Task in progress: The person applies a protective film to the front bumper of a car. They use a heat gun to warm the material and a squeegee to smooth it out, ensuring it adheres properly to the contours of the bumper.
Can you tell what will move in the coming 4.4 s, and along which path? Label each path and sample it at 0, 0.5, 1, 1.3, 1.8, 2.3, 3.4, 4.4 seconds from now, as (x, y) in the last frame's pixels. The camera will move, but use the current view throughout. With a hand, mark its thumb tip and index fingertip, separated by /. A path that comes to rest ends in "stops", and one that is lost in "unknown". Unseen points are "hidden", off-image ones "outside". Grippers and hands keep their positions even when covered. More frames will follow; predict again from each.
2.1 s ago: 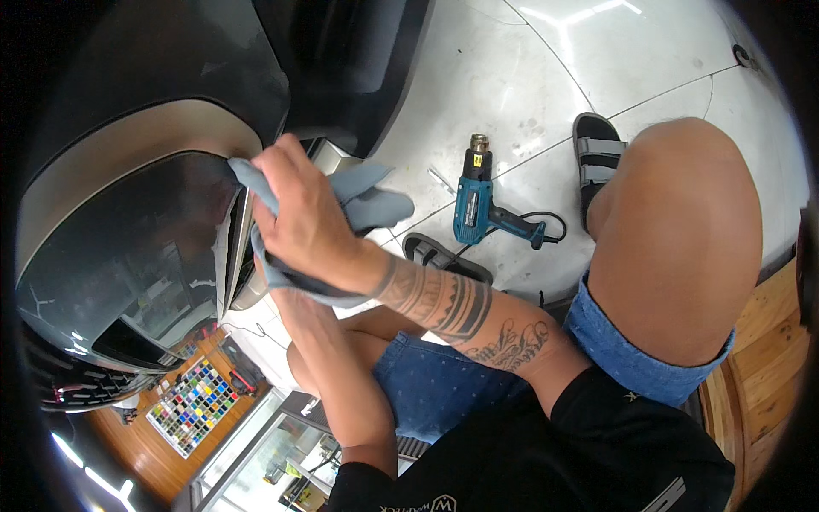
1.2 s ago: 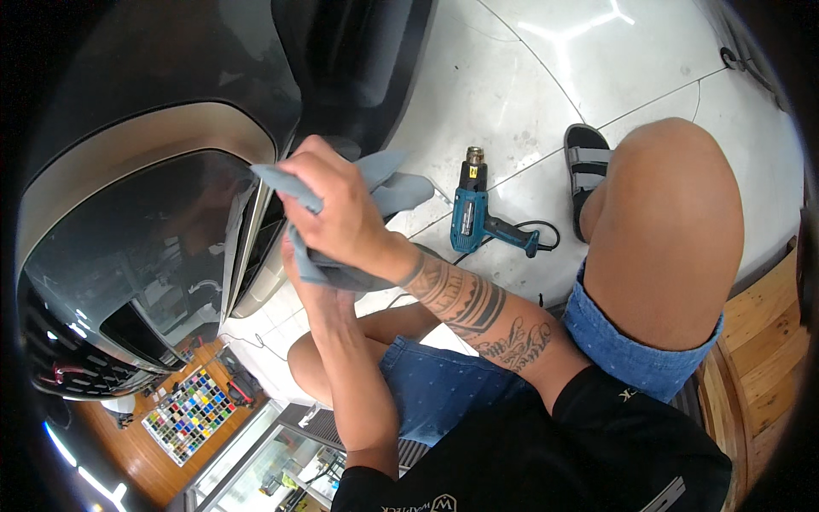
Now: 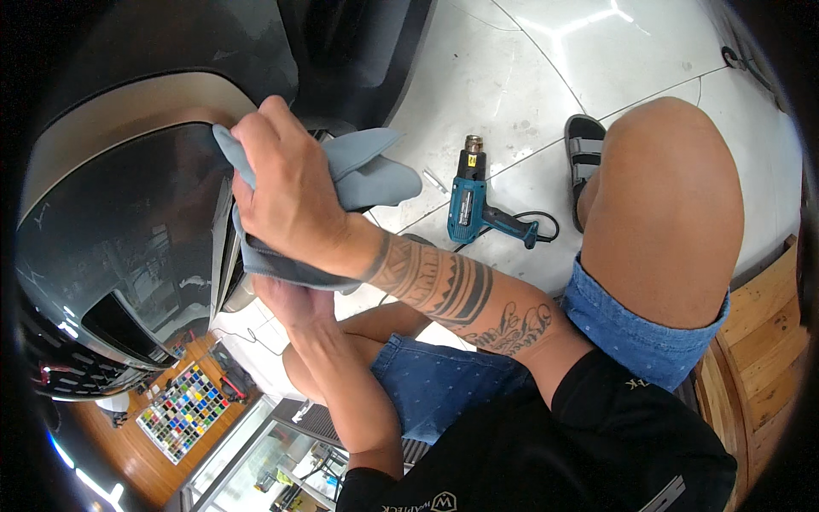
gray-blue microfiber cloth: (335, 192) (338, 218) (317, 387) (331, 383) (319, 405) stops
slim black utility knife: hidden hidden hidden (254, 286) (372, 88) (291, 109) (256, 139) (253, 138)
left hand: (254, 236)/(263, 195) (231, 285)/(262, 221) (335, 418)/(272, 379) (364, 405)/(309, 358) (88, 353)/(60, 333) (92, 359)/(59, 341) stops
right hand: (241, 167)/(240, 139) (229, 264)/(236, 230) unknown

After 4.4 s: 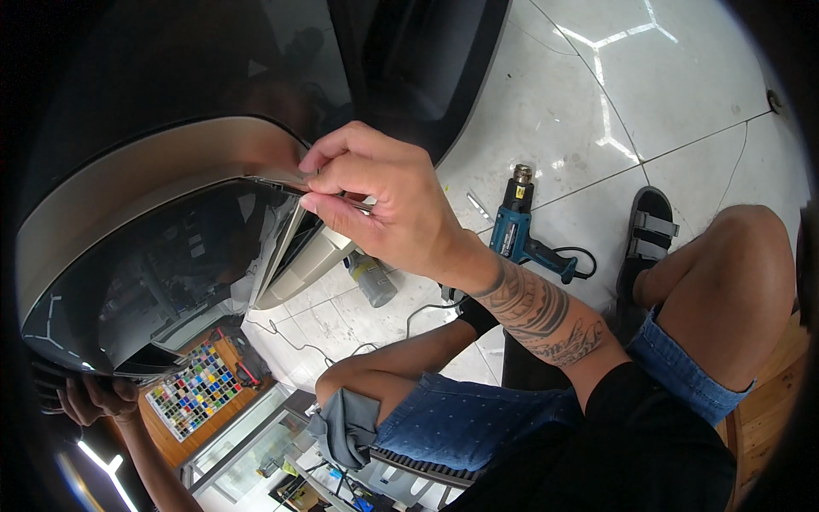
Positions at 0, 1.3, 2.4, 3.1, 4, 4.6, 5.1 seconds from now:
slim black utility knife: (297, 186) (296, 188) (296, 195) (303, 195) (305, 198) stops
left hand: (115, 383)/(78, 364) (115, 381)/(78, 364) (117, 379)/(80, 359) (116, 381)/(78, 362) (113, 378)/(78, 365) (114, 376)/(80, 360) (118, 366)/(89, 359)
right hand: (307, 208)/(316, 201) (313, 206)/(320, 197) (309, 219)/(318, 209) (317, 214)/(323, 203) (316, 218)/(320, 210) (315, 218)/(325, 210) (322, 216)/(333, 211)

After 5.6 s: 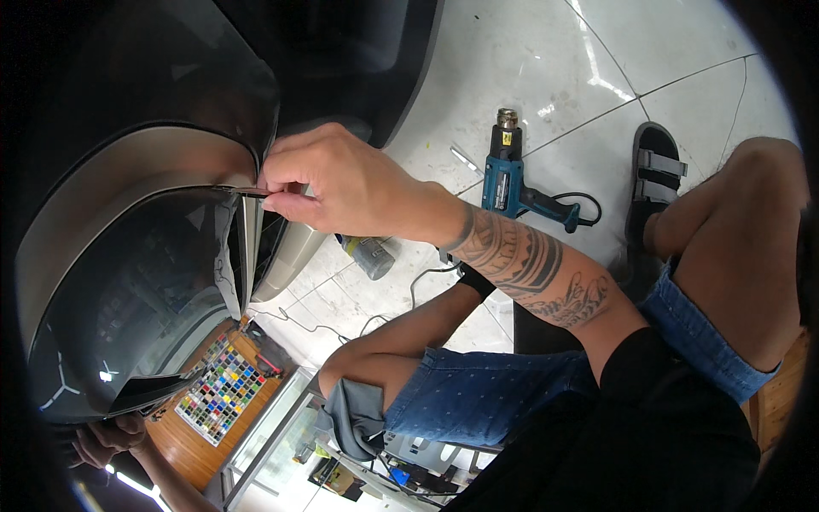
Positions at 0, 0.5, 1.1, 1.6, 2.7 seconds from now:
slim black utility knife: (253, 192) (256, 196) (269, 193) (261, 203) (310, 177)
right hand: (273, 210)/(292, 202) (274, 212)/(290, 205) (290, 205)/(308, 197) (277, 219)/(295, 214) (318, 194)/(335, 202)

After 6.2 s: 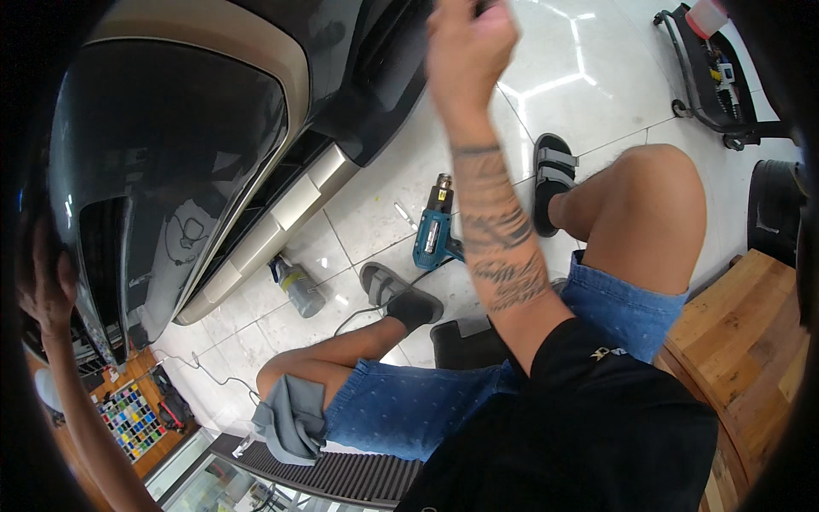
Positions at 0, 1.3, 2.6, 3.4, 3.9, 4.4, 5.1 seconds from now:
gray-blue microfiber cloth: (290, 417) (290, 417) (290, 417) (290, 417) (290, 417) (306, 429) (319, 248)
teal Makita heat gun: (434, 237) (434, 237) (470, 170) (460, 126) (470, 138) (435, 244) (438, 233)
left hand: (54, 249)/(45, 217) outside (328, 438)/(335, 441) (326, 437)/(332, 440) (258, 448)/(255, 446) (293, 428)/(279, 418) (288, 247)/(279, 215)

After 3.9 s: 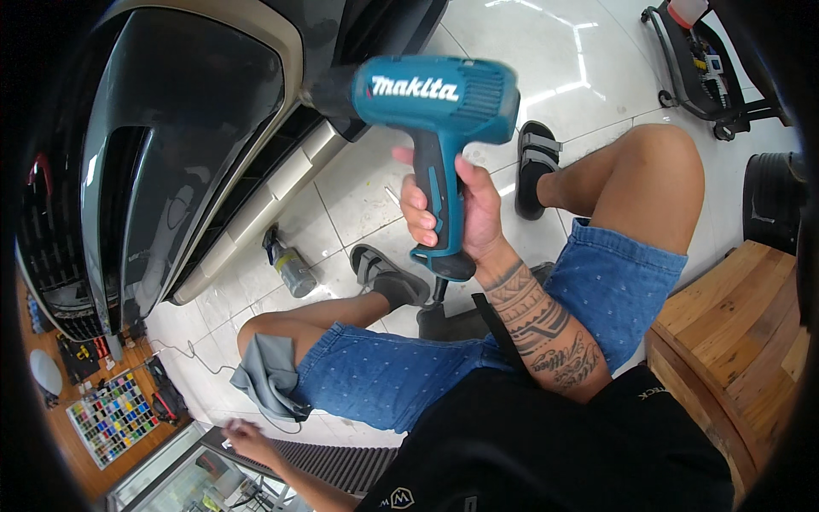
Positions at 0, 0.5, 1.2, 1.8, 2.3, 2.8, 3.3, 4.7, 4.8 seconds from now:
gray-blue microfiber cloth: (269, 376) (285, 388) (305, 194) (301, 176) (317, 155) (311, 162) (315, 177) (336, 190) (331, 193)
teal Makita heat gun: (429, 102) (422, 228) (419, 207) stops
left hand: (241, 420)/(238, 418) (272, 385)/(260, 376) (279, 189)/(275, 167) (251, 180)/(270, 170) (280, 132)/(296, 127) (240, 141)/(257, 128) (270, 140)/(285, 128) (245, 299)/(252, 277) (248, 293)/(249, 276)
right hand: (465, 155)/(400, 152) (440, 240)/(438, 225) (315, 167)/(300, 160) (268, 152)/(279, 115) (288, 110)/(297, 100) (257, 118)/(273, 92) (277, 132)/(286, 105) (291, 156)/(283, 99) (287, 163)/(275, 93)

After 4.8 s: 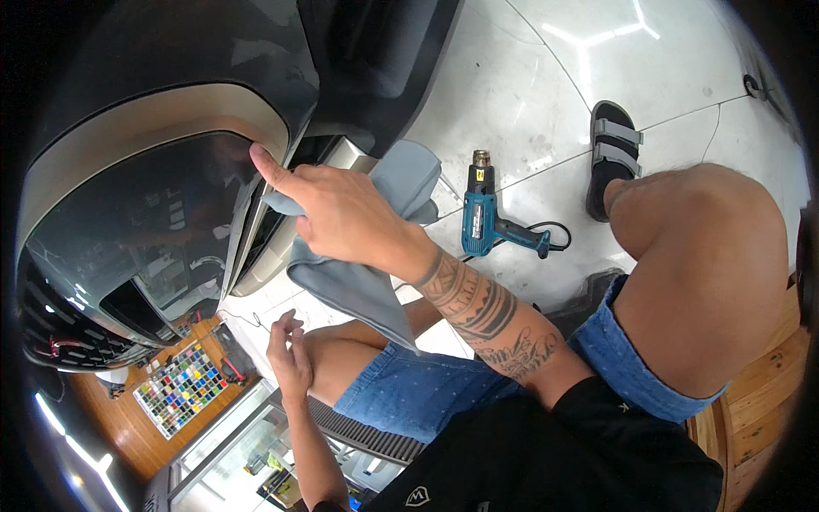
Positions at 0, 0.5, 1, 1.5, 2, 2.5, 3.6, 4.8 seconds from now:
gray-blue microfiber cloth: (362, 253) (371, 256) (353, 269) (320, 263) (182, 338) hidden (423, 372) (438, 310)
left hand: (295, 332)/(294, 314) (294, 338)/(292, 323) (291, 333)/(289, 318) (296, 330)/(292, 315) (298, 330)/(292, 315) (299, 333)/(292, 322) (356, 344)/(378, 329) (325, 293)/(353, 298)
right hand: (305, 218)/(258, 146) (319, 214)/(286, 150) (281, 232)/(274, 156) (244, 210)/(244, 144) (96, 284)/(105, 214) (60, 335)/(52, 338) (409, 353)/(389, 306) (471, 248)/(454, 246)

